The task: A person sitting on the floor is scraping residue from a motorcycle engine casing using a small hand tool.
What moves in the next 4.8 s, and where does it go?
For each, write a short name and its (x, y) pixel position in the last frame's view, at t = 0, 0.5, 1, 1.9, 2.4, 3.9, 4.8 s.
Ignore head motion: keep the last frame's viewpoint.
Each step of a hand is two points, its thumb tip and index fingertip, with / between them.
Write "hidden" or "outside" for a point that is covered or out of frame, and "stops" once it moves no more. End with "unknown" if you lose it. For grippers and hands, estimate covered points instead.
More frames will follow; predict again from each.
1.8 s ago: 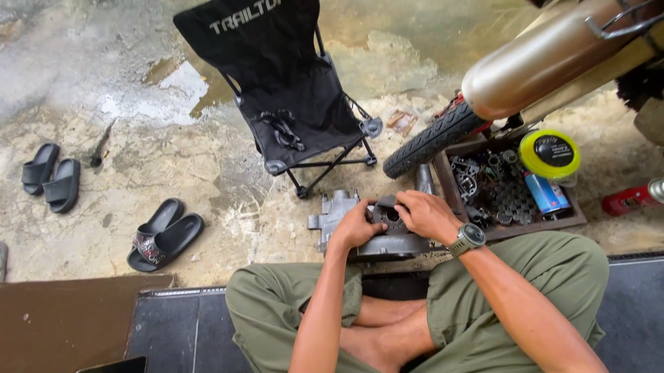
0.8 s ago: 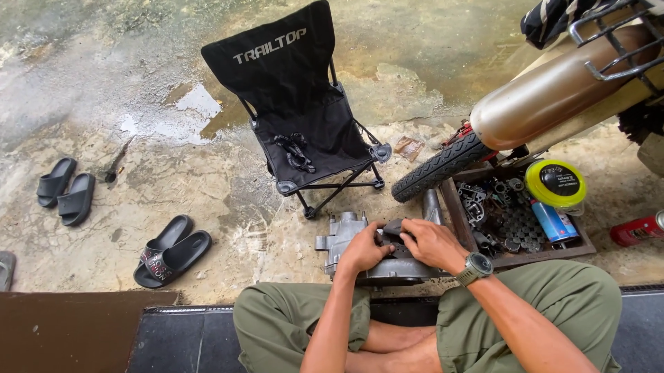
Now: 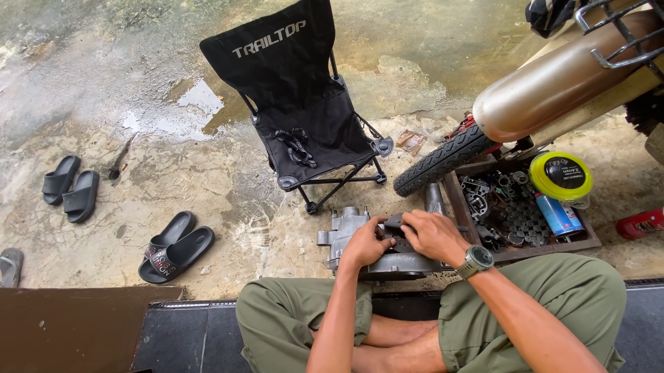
right hand: (405, 227)/(405, 225) (414, 218)/(417, 217) (408, 226)/(410, 225) stops

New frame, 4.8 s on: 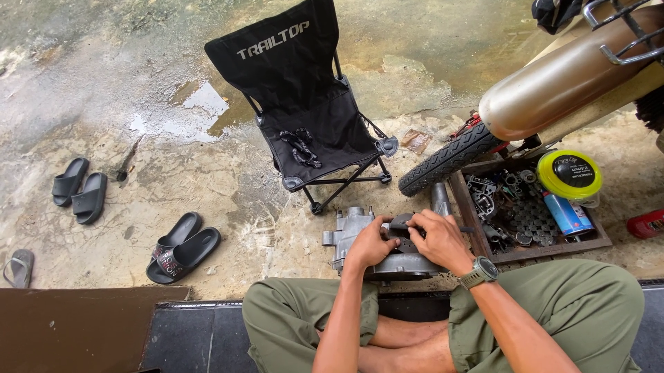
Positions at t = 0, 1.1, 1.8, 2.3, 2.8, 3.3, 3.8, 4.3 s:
right hand: (410, 228)/(412, 230) (413, 221)/(412, 220) (409, 226)/(407, 223) (414, 219)/(412, 217) (408, 224)/(405, 223) (415, 216)/(414, 216) (410, 225)/(407, 225) (412, 220)/(412, 220)

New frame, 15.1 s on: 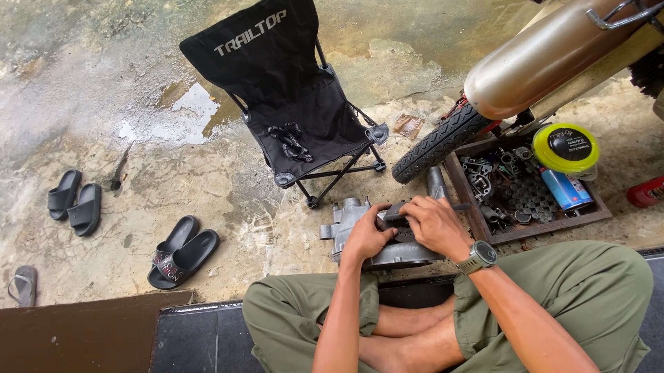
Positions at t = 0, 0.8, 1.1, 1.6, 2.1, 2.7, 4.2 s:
slim metal hand file wrapped in dark sandpaper: (397, 211) (398, 211) (401, 209) (398, 210) (399, 209) (409, 206) (402, 207)
right hand: (407, 214)/(402, 216) (407, 214)/(402, 216) (412, 211)/(407, 213) (411, 211)/(404, 210) (413, 208)/(406, 212) (425, 205)/(418, 206) (414, 206)/(406, 210)

